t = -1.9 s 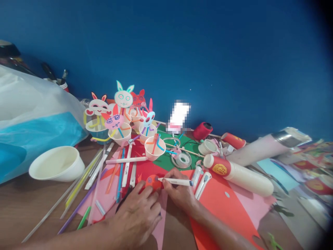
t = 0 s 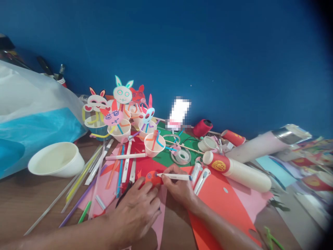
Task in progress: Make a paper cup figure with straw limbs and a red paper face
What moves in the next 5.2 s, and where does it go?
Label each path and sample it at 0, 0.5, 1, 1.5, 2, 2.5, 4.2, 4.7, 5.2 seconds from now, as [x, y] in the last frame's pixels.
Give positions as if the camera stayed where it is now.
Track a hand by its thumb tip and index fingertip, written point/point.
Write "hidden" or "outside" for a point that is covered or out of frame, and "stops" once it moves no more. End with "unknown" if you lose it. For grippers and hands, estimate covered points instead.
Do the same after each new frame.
white marker with blue end: [174, 176] [178, 174] [184, 174] [173, 209] [174, 196] [181, 184] hidden hidden [175, 195]
left hand: [158, 213]/[154, 210] [159, 212]/[155, 208] [158, 213]/[155, 206] [154, 215]/[156, 206] [155, 215]/[154, 207] [155, 215]/[155, 209] [162, 209]/[154, 203] [164, 215]/[154, 206] [162, 214]/[155, 203]
right hand: [164, 174]/[165, 177] [167, 172]/[168, 175] [172, 169]/[172, 169] [164, 196]/[162, 197] [166, 185]/[165, 183] [169, 177]/[170, 176] unknown

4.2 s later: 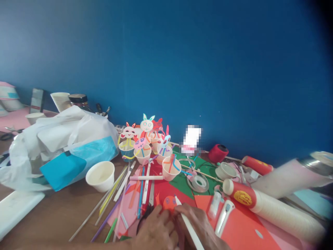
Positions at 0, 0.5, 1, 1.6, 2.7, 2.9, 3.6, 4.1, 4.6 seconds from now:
white marker with blue end: hidden hidden [195, 224] [196, 202] [191, 198] [191, 198] [194, 195] stops
left hand: [181, 241]/[173, 232] [184, 249]/[173, 236] [182, 247]/[174, 232] [178, 241]/[174, 241] [179, 241]/[176, 240] [179, 242]/[176, 238] stops

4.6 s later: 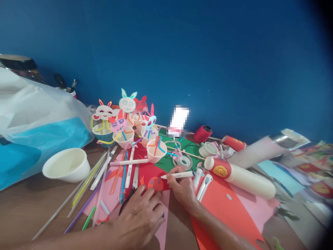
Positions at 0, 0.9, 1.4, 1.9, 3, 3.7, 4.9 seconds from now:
right hand: [167, 174]/[169, 179] [167, 175]/[169, 181] [169, 175]/[172, 180] [167, 177]/[170, 182] [165, 177]/[167, 182] [172, 174]/[172, 171] [164, 170]/[167, 173]

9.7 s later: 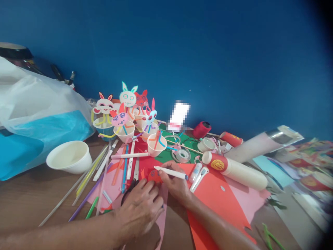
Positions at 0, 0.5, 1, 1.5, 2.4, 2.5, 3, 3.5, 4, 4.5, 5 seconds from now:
white marker with blue end: [171, 172] [168, 172] [169, 173] [182, 164] [182, 166] [182, 169] [172, 185] [172, 185] [172, 182] [177, 169] [175, 174]
right hand: [161, 170]/[162, 170] [159, 171]/[160, 174] [159, 172]/[161, 174] [174, 161]/[173, 163] [171, 164]/[172, 166] [171, 166]/[172, 166] [164, 178]/[162, 176] [165, 179]/[162, 178] [164, 177]/[162, 176] [168, 168]/[168, 168] [164, 172]/[165, 174]

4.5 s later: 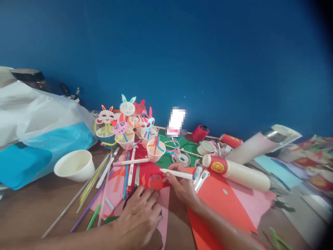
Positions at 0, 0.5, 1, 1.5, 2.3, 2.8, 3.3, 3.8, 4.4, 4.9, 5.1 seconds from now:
white marker with blue end: [177, 174] [175, 179] stops
left hand: [161, 214]/[159, 211] [161, 213]/[156, 213] [159, 217]/[156, 214] [161, 217]/[157, 213] [164, 214]/[157, 209] [161, 219]/[158, 213] stops
right hand: [168, 172]/[168, 173] [164, 177]/[165, 179] [165, 178]/[166, 179] [162, 180]/[163, 181] stops

